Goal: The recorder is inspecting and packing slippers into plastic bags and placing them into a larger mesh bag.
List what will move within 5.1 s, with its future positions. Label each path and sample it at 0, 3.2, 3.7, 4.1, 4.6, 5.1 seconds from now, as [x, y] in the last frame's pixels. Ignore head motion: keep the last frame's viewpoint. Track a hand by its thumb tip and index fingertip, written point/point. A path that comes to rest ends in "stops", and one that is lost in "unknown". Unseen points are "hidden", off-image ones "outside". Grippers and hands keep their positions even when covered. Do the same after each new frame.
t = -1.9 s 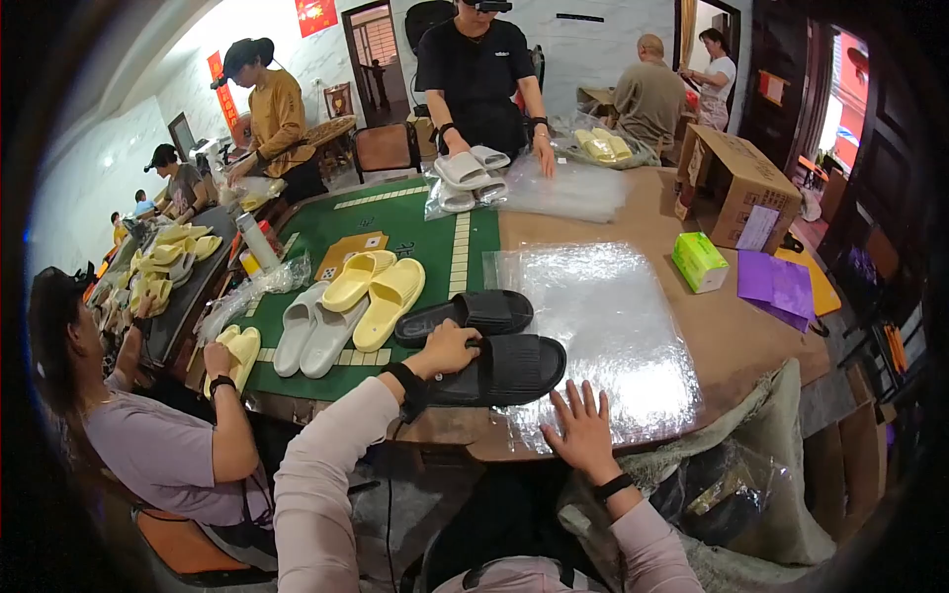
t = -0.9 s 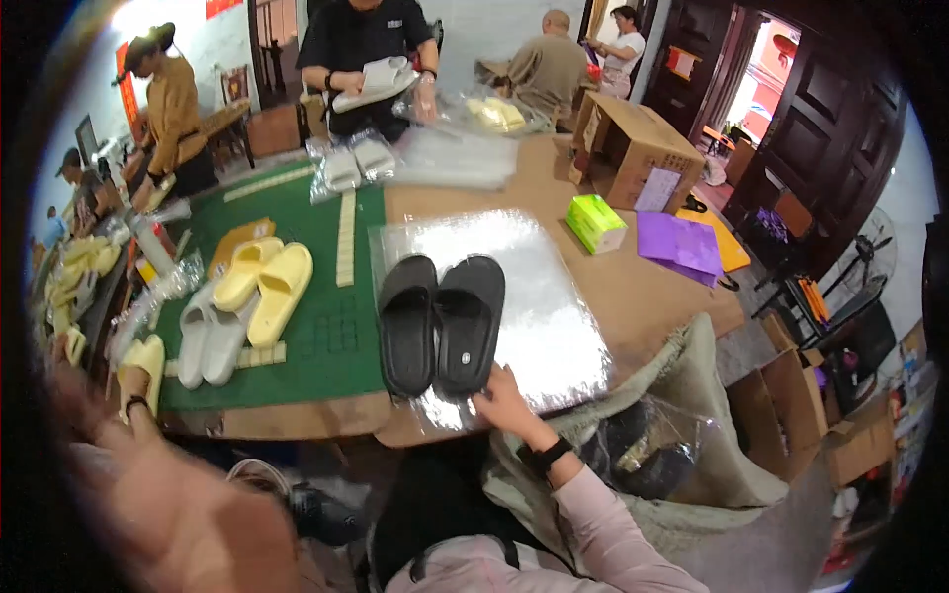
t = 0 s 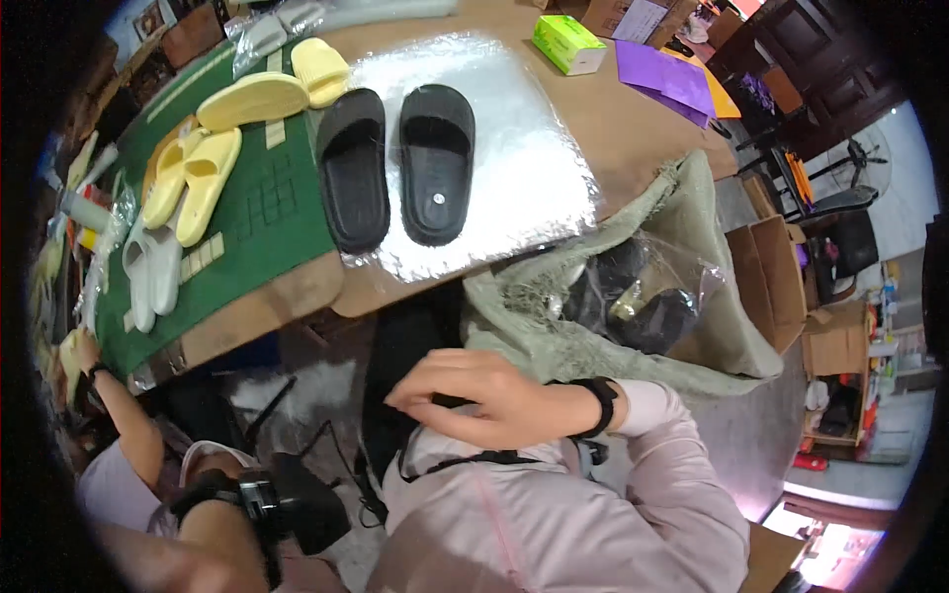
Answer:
right hand: [418, 419]/[401, 406] [430, 416]/[418, 412] [431, 369]/[414, 353] [441, 332]/[427, 315] [432, 347]/[419, 334] [434, 312]/[426, 297]

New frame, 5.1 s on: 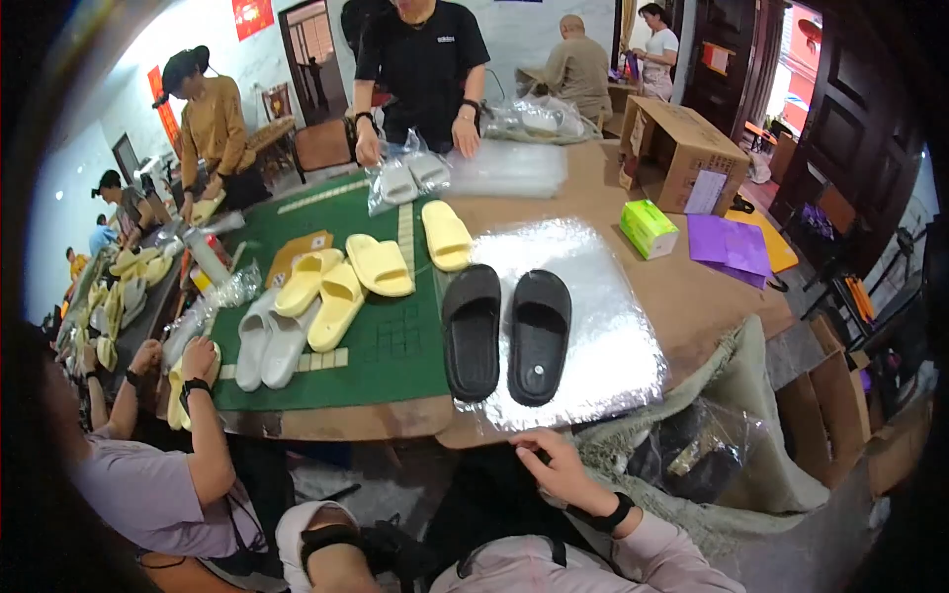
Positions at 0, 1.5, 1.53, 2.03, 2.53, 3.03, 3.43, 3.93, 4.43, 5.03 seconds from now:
black slipper: [472, 331] [480, 335] [480, 335] [483, 330] [504, 333] [537, 355] [544, 362] [558, 388] [547, 478] [550, 488]
black slipper: [538, 337] [544, 346] [545, 345] [545, 341] [580, 336] [593, 344] [596, 339] [599, 340] [545, 409] [546, 435]
clear plastic bag: [560, 323] [560, 323] [560, 323] [560, 323] [560, 323] [560, 323] [560, 323] [560, 323] [516, 324] [520, 323]
right hand: [516, 454]/[512, 441] [563, 389]/[563, 371] [566, 387]/[566, 370] [570, 376]/[569, 352] [608, 373]/[622, 346] [559, 391]/[552, 369] [557, 374]/[567, 352] [585, 412]/[601, 385] [612, 477]/[596, 452] [631, 498]/[608, 473]

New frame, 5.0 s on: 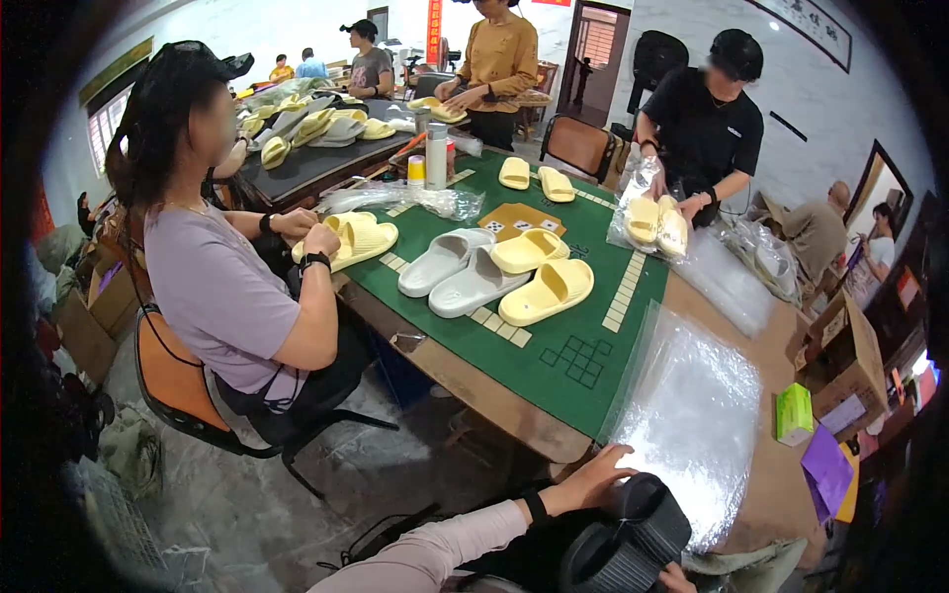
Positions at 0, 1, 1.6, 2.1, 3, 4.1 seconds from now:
black slipper: [605, 563] [607, 581] [646, 537] [640, 539] [601, 584] [649, 518]
black slipper: [652, 522] [650, 524] [708, 500] [700, 487] [650, 523] [704, 505]
clear plastic bag: [685, 423] [701, 422] [697, 427] [687, 416] [697, 410] [703, 451]
left hand: [619, 488]/[644, 467] [623, 479]/[636, 470] [644, 515]/[667, 500] [632, 476]/[645, 456] [631, 447]/[636, 437] [633, 546]/[663, 539]
right hand: outside/[650, 581] [644, 592]/[650, 571] [668, 559]/[687, 542] [677, 556]/[685, 537] outside/[647, 580] [661, 552]/[678, 533]

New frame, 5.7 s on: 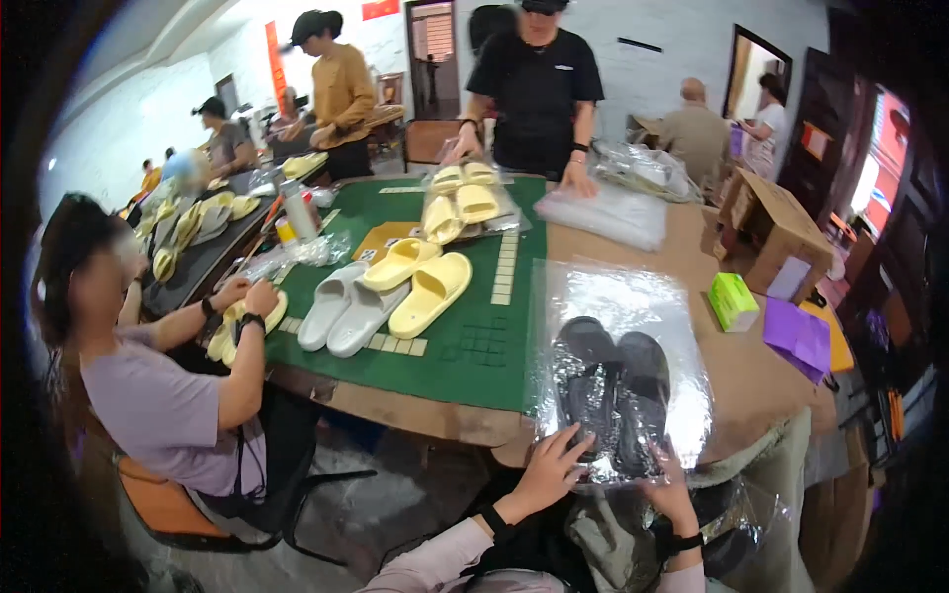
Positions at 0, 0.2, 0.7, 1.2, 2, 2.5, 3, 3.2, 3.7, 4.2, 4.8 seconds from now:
black slipper: [587, 385] [580, 381] [578, 377] [590, 370] [659, 406] [794, 492] [679, 560] [685, 539] [676, 558] [687, 544] [693, 549]
black slipper: [642, 400] [635, 381] [631, 376] [641, 377] [680, 412] [813, 489] [713, 555] [695, 577] outside [685, 591] [697, 590]
clear plastic bag: [615, 382] [609, 378] [612, 370] [619, 371] [673, 418] [808, 496] [707, 551] [706, 546] [702, 561] [697, 559] [707, 559]
large green woven sack: [727, 511] [727, 511] [727, 511] [727, 511] [727, 511] [692, 537] [728, 538] [732, 534] [728, 547] [733, 552] [739, 543]
left hand: [582, 469]/[595, 438] [574, 463]/[586, 437] [562, 476]/[578, 447] [553, 454]/[563, 443] [606, 539]/[620, 497] [589, 571]/[597, 560] [600, 590]/[625, 591] outside outside outside outside
right hand: [637, 479]/[651, 439] [636, 462]/[647, 431] [583, 471]/[587, 461] [570, 490]/[575, 470] [678, 489]/[702, 471] [800, 559]/[814, 551] [734, 561]/[744, 551] [725, 545]/[732, 538] [719, 568]/[723, 571] [715, 552]/[735, 551] [718, 573]/[738, 553]

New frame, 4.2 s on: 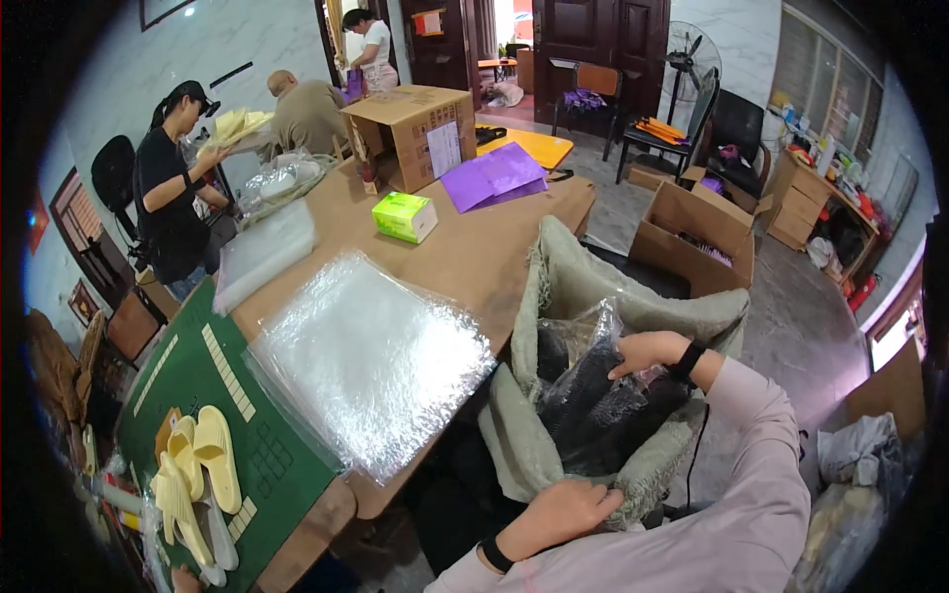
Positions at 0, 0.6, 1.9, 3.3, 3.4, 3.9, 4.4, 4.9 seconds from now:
black slipper: [581, 397] [588, 397] [595, 413] hidden hidden hidden hidden hidden
clear plastic bag: [602, 397] [609, 391] [617, 407] [583, 356] stops
yellow slipper: [216, 457] [216, 457] [216, 457] [218, 451] [216, 455] [213, 457] [233, 432] [337, 386]
yellow slipper: [184, 451] [184, 451] [184, 451] [184, 451] [184, 451] [184, 451] [203, 464] [275, 444]
large green woven sack: [611, 378] [606, 369] [620, 380] [592, 369] stops
left hand: [598, 509]/[612, 496] [594, 507]/[609, 494] [611, 523]/[628, 494] [256, 482]/[227, 479] [253, 486]/[229, 482] [237, 481]/[226, 479] [273, 476]/[256, 465] [369, 424]/[344, 409]
right hand: [608, 379]/[626, 357] [632, 389]/[630, 356] [624, 425]/[600, 370] [474, 381]/[466, 347] [469, 392]/[463, 351] [433, 399]/[417, 380] [390, 449]/[373, 432] [410, 437]/[397, 427]

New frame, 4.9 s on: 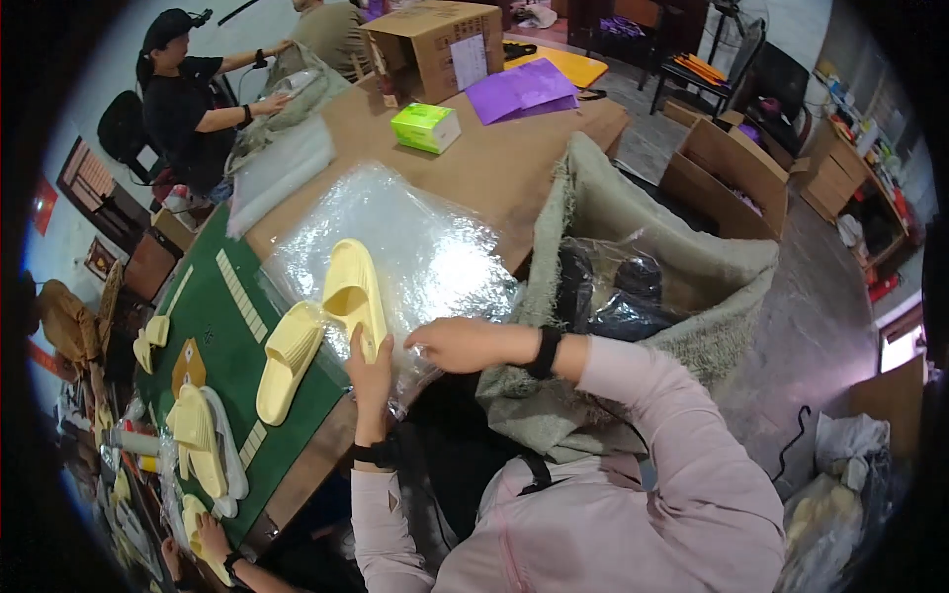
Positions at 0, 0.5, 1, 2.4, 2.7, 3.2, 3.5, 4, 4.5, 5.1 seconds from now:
yellow slipper: [354, 298] [358, 301] [359, 300] [365, 320] [366, 298] [330, 280] [372, 259] [378, 286] [393, 256] [413, 251]
yellow slipper: [289, 360] [289, 360] [289, 360] [295, 350] [304, 348] [308, 339] [356, 310] [350, 322] [385, 287] [414, 311]
large green woven sack: [630, 296] [630, 296] [650, 298] [614, 275] stops
left hand: [386, 338]/[362, 322] [400, 343]/[361, 326] [412, 342]/[370, 325] [308, 383]/[269, 368] [321, 397]/[289, 373] [353, 377]/[329, 363] [395, 347]/[366, 330] [376, 354]/[362, 342] [411, 324]/[398, 313] [425, 346]/[412, 336]
right hand: [426, 353]/[414, 342] [590, 363]/[580, 315] [629, 343]/[628, 325] [411, 346]/[404, 320] [415, 315]/[402, 302] [404, 302]/[390, 283] [446, 275]/[448, 249] [437, 300]/[435, 289] [461, 262]/[459, 238] [437, 301]/[430, 290]

